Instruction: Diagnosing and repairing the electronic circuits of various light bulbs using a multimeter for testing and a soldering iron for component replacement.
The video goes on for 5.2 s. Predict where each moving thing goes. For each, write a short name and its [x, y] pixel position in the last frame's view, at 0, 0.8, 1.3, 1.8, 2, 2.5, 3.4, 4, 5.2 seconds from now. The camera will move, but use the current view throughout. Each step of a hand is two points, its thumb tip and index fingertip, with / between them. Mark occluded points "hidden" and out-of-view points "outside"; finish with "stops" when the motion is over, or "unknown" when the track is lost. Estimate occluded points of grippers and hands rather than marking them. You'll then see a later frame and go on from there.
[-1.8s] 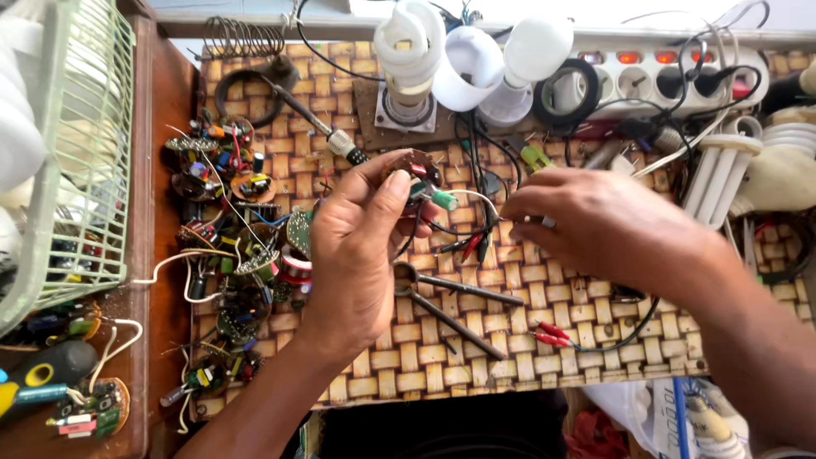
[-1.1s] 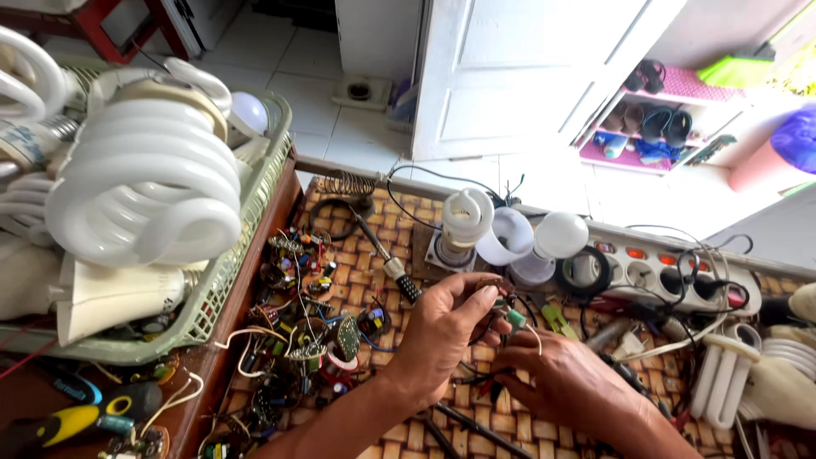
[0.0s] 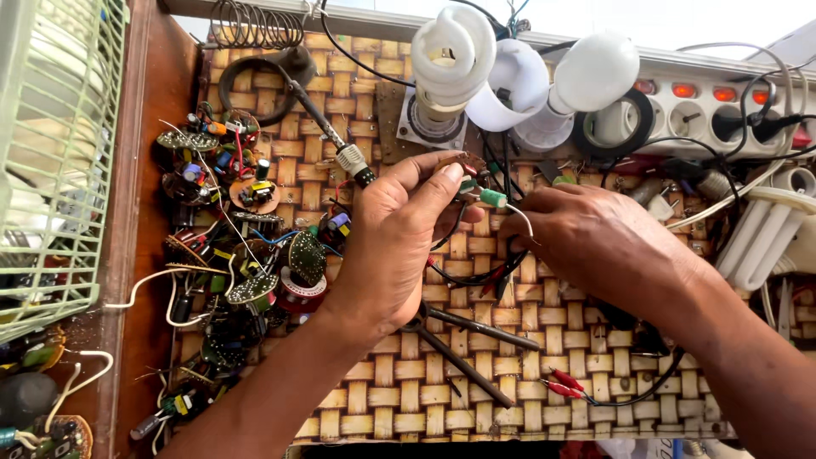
round circuit board with green capacitor: [469, 179] [440, 176] [442, 184] [457, 194] [460, 197] [459, 198] [471, 206] [479, 221] [483, 225]
red alligator clip lead: [493, 279] [493, 279] [493, 279] [538, 243] [545, 236] [529, 249] [549, 214] [540, 222] [527, 234]
black alligator clip lead: [505, 283] [505, 283] [505, 283] [509, 251] [511, 237] [505, 267] [521, 214] [508, 214] [504, 224]
left hand: [457, 169]/[472, 161] [425, 169]/[433, 163] [427, 180]/[435, 169] [442, 193]/[453, 175] [450, 195]/[462, 177] [455, 204]/[458, 182] [467, 211]/[472, 187] [476, 222]/[477, 202] [481, 227]/[484, 207]
right hand: [534, 232]/[502, 232] [499, 235]/[502, 194] [521, 228]/[519, 220] [539, 213]/[555, 198] [542, 225]/[526, 221] [525, 242]/[514, 223] [549, 216]/[550, 203] [517, 220]/[527, 201] [533, 229]/[532, 210]

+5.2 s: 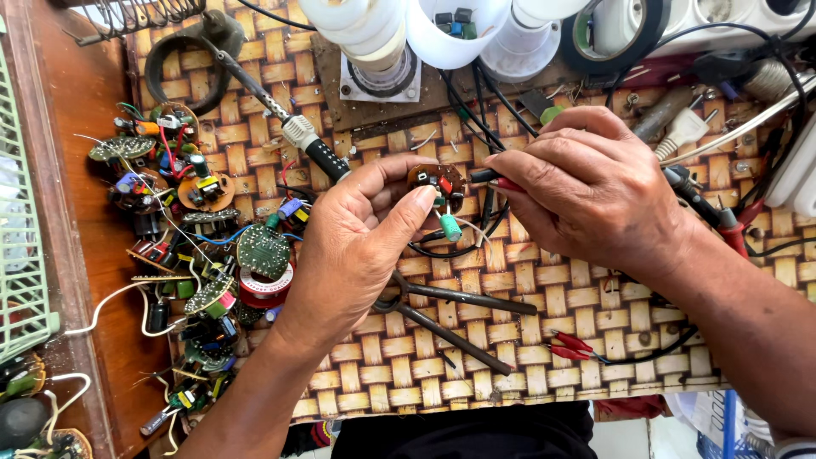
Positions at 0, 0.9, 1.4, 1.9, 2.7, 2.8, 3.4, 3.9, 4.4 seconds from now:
round circuit board with green capacitor: [436, 189] [440, 184] [465, 189] [467, 189] [484, 206] [489, 211] [490, 209] [482, 202] [477, 201]
red alligator clip lead: [509, 185] [528, 170] [519, 161] [510, 153] [557, 145] [556, 146] [551, 145] [534, 158] [534, 160]
black alligator clip lead: [483, 176] [484, 178] [508, 167] [499, 169] [520, 175] [525, 175] [523, 173] [514, 171] [511, 169]
left hand: [430, 194]/[438, 165] [441, 205]/[442, 166] [455, 213]/[465, 191] [445, 230]/[466, 198] [498, 247]/[496, 233] [502, 253]/[502, 240] [491, 257]/[497, 233] [472, 247]/[489, 219] [468, 240]/[478, 212]
right hand: [497, 185]/[495, 161] [509, 170]/[495, 136] [547, 151]/[512, 113] [518, 157]/[517, 136] [552, 144]/[559, 127] [550, 146]/[557, 129] [543, 146]/[552, 132] [536, 155]/[543, 141] [535, 159]/[539, 146]

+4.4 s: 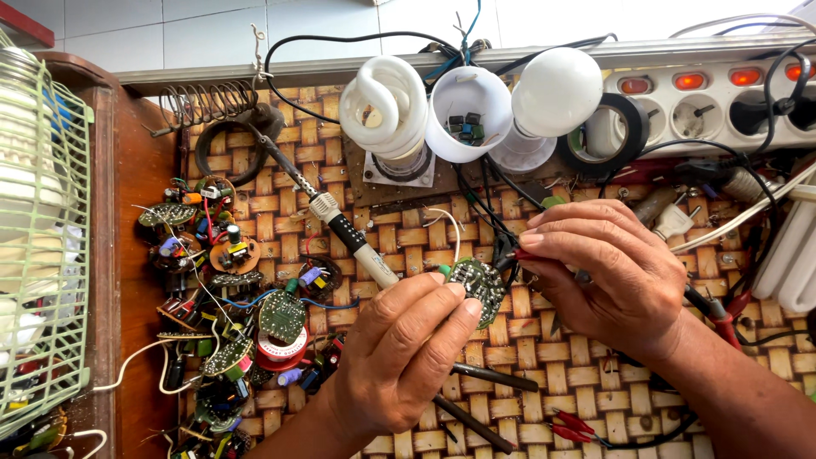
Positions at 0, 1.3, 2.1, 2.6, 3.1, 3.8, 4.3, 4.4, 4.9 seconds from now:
round circuit board with green capacitor: [474, 291] [468, 289] [462, 276] [466, 277] [465, 277] [433, 250] [426, 241] [425, 239] [431, 246]
red alligator clip lead: [525, 255] [505, 265] [496, 262] [494, 261] [489, 259] [479, 242] [464, 249] [465, 249] [472, 255]
black alligator clip lead: [505, 263] hidden [507, 282] [509, 283] [508, 283] [480, 265] [460, 264] [458, 264] [464, 269]
black test wire with black clip: hidden hidden hidden hidden hidden [433, 314] [433, 314] [433, 314] [450, 321]
left hand: [465, 325]/[474, 301] [466, 338]/[475, 311] [460, 291]/[449, 261] [464, 294]/[453, 263] [464, 294]/[453, 264] [419, 264]/[406, 236] [405, 249]/[400, 244] [403, 249]/[398, 242] [413, 261]/[404, 249]
right hand: [526, 254]/[529, 244] [503, 267]/[501, 253] [531, 261]/[501, 250] [526, 255]/[501, 250] [524, 257]/[497, 249] [486, 323]/[492, 312] [471, 319]/[454, 303] [449, 323]/[447, 299] [465, 322]/[463, 310]

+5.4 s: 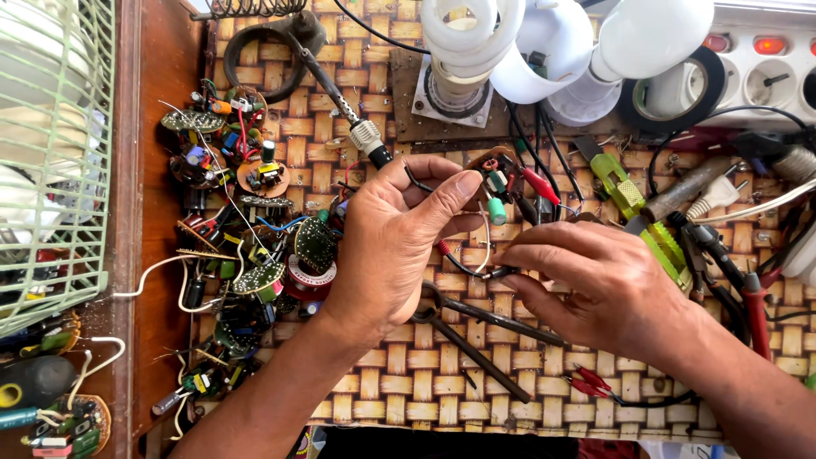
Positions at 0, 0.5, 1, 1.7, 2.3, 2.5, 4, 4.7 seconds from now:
round circuit board with green capacitor: [495, 172] [493, 174] [490, 174] [488, 177] [494, 177] [494, 179] [492, 192] [577, 203]
red alligator clip lead: [541, 186] [539, 190] [536, 189] [535, 186] [538, 187] [539, 188] [508, 199] hidden
black alligator clip lead: [527, 209] [525, 213] [523, 214] [524, 212] [527, 213] [527, 213] [506, 225] hidden
black power plug: [757, 145] [757, 145] [757, 145] [757, 145] [757, 145] [757, 145] [757, 145] [775, 142]
left hand: [471, 181]/[459, 176] [469, 179]/[460, 179] [466, 176]/[458, 179] [465, 178]/[458, 180] [468, 178]/[460, 181] [469, 177]/[459, 182] [482, 185]/[480, 174] [626, 182]/[624, 183]
right hand: [503, 283]/[497, 261] [497, 285]/[496, 259] [514, 278]/[500, 253] [520, 285]/[518, 256] [517, 295]/[516, 262] [513, 291]/[518, 261] [565, 233]/[556, 216] outside

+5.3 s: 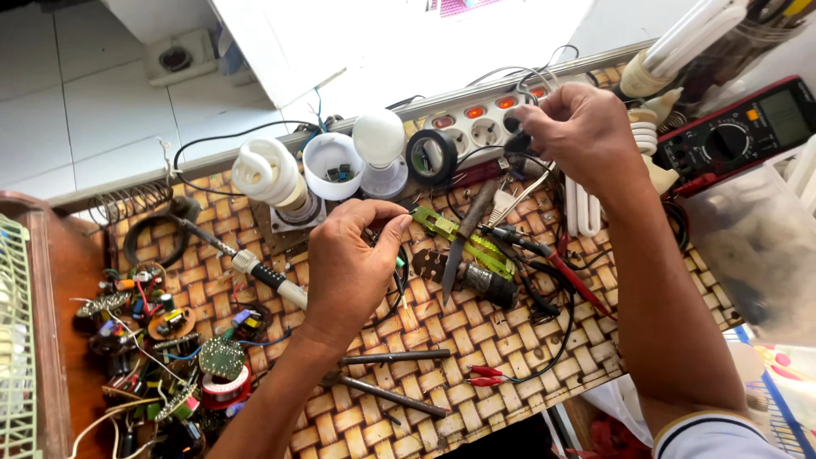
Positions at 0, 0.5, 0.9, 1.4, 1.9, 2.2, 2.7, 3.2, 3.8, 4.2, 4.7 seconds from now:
round circuit board with green capacitor: hidden hidden hidden hidden hidden hidden hidden [339, 269] [315, 273] [322, 281] [325, 282]
black power plug: [516, 122] [492, 121] [489, 128] [488, 128] [487, 130] [487, 131] [483, 138] stops
black wire with white tip: hidden hidden hidden hidden hidden hidden hidden hidden [373, 260] [353, 257] [351, 254]
left hand: [406, 215]/[405, 215] [424, 214]/[423, 215] [426, 213]/[428, 214] [437, 206]/[439, 206] [442, 207]/[442, 206] [441, 201]/[441, 201] [412, 205]/[417, 207] [340, 245]/[342, 249] [305, 256]/[309, 258] [320, 264]/[322, 266] [327, 269]/[328, 269]
right hand: [520, 111]/[530, 121] [488, 101]/[503, 86] [490, 108]/[505, 94] [493, 111]/[503, 102] [490, 116]/[503, 109] [486, 119]/[499, 112] [471, 132]/[495, 117] [399, 284]/[389, 285] [390, 277]/[374, 280] [358, 260]/[351, 249] [356, 257]/[351, 247]

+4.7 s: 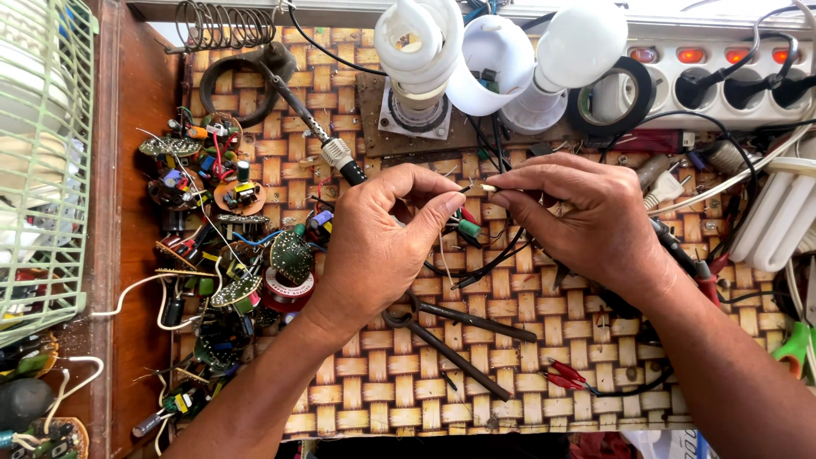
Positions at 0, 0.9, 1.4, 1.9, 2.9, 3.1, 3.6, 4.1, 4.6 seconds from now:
black wire with white tip: [490, 189] [489, 190] [492, 189] [493, 189] [495, 190] [495, 190] [497, 190] [520, 179] [515, 254]
left hand: [459, 199]/[459, 199] [462, 201]/[463, 209] [462, 203]/[461, 211] [461, 203]/[464, 206] [462, 204]/[462, 204] [462, 204]/[462, 204] [461, 203]/[463, 206] [451, 195]/[453, 199] [442, 180]/[441, 185]
right hand: [494, 195]/[494, 181] [496, 197]/[493, 181] [497, 197]/[494, 181] [497, 197]/[495, 182] [498, 196]/[496, 183] [498, 196]/[496, 183] [498, 196]/[496, 183] [511, 190]/[516, 176] [516, 250]/[498, 232]

